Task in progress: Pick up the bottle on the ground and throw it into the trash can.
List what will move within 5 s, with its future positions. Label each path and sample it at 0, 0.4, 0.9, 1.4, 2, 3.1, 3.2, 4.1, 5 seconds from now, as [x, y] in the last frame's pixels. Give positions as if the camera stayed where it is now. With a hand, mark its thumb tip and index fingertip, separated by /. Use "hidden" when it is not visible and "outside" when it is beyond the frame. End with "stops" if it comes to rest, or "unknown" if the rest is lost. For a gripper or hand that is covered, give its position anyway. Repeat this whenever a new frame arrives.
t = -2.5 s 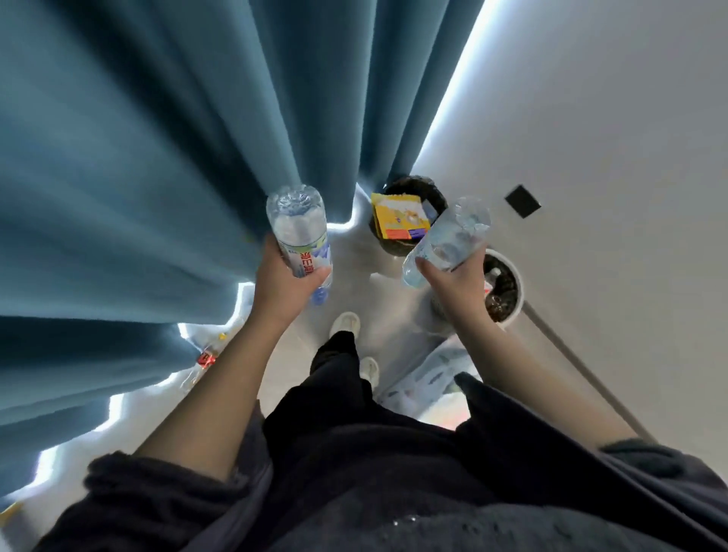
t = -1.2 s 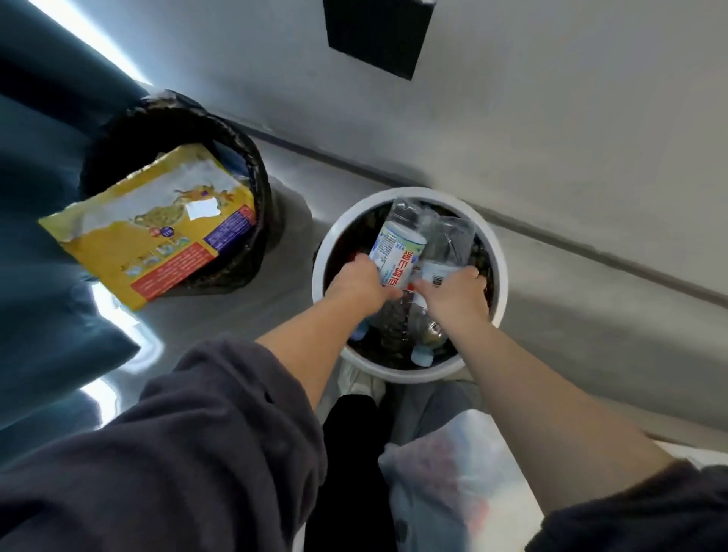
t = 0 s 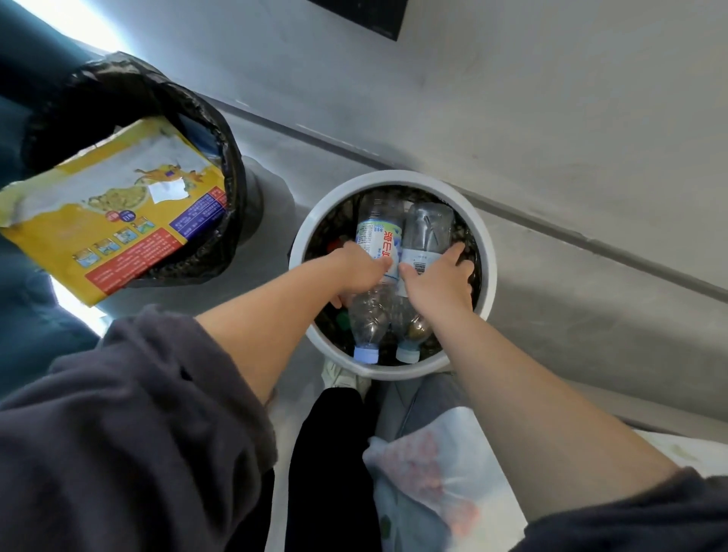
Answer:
red-capped bottle with red and white label: hidden hidden hidden outside outside outside outside outside [311, 300]
clear bottle with pale blue label: hidden hidden hidden [94, 497] [94, 497] [107, 510] [100, 534] outside [464, 302]
left hand: [390, 256]/[353, 255] [392, 257]/[345, 243] [290, 309]/[262, 282] outside outside outside outside outside [326, 357]/[295, 321]
right hand: [405, 261]/[467, 237] [406, 255]/[457, 227] [376, 296]/[431, 241] [101, 501]/[92, 399] outside [105, 538]/[116, 501] outside/[110, 521] outside [432, 326]/[487, 315]

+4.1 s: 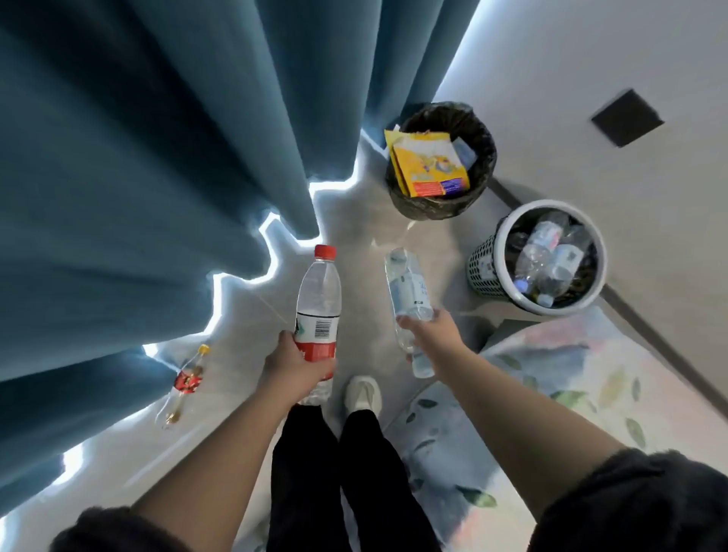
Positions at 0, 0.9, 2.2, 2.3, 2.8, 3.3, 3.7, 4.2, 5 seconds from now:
red-capped bottle with red and white label: [317, 322] [523, 236] [525, 236] [529, 234] [526, 234] stops
clear bottle with pale blue label: [409, 307] [600, 270] [592, 267] [593, 256] [567, 236] [572, 239] stops
left hand: [337, 360]/[306, 341] [529, 260]/[508, 243] [542, 247]/[519, 225] [545, 258]/[523, 226] [535, 265]/[525, 223] [541, 248]/[519, 206] [460, 281]/[422, 235] [202, 439]/[156, 415] [123, 528]/[100, 546]
right hand: [396, 320]/[414, 316] [585, 270]/[608, 282] [582, 269]/[619, 259] [583, 256]/[619, 246] [557, 234]/[593, 221] [569, 230]/[598, 212] [489, 253]/[507, 211] [250, 387]/[236, 329] [149, 449]/[107, 435]

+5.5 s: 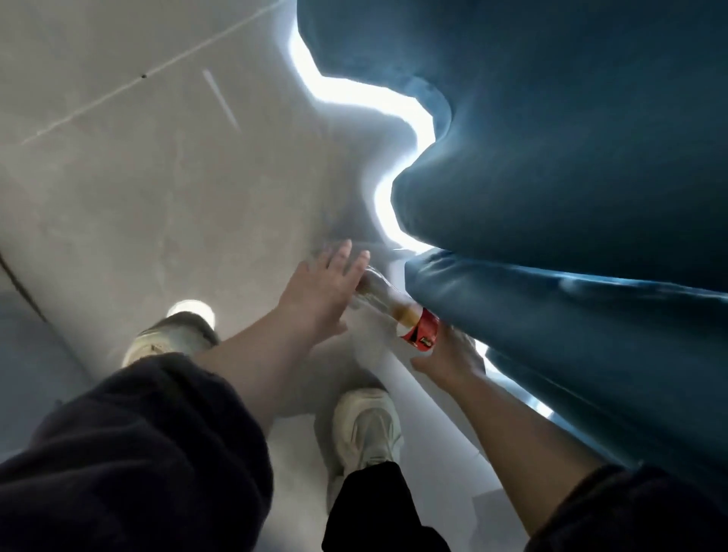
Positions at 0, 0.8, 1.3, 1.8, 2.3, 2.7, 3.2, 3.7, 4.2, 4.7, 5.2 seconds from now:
yellow-capped bottle with red label: [412, 321] [224, 334] hidden hidden hidden hidden hidden outside outside outside outside
left hand: [345, 319]/[363, 247] outside unknown
right hand: [413, 360]/[434, 323] [228, 469]/[286, 296] unknown

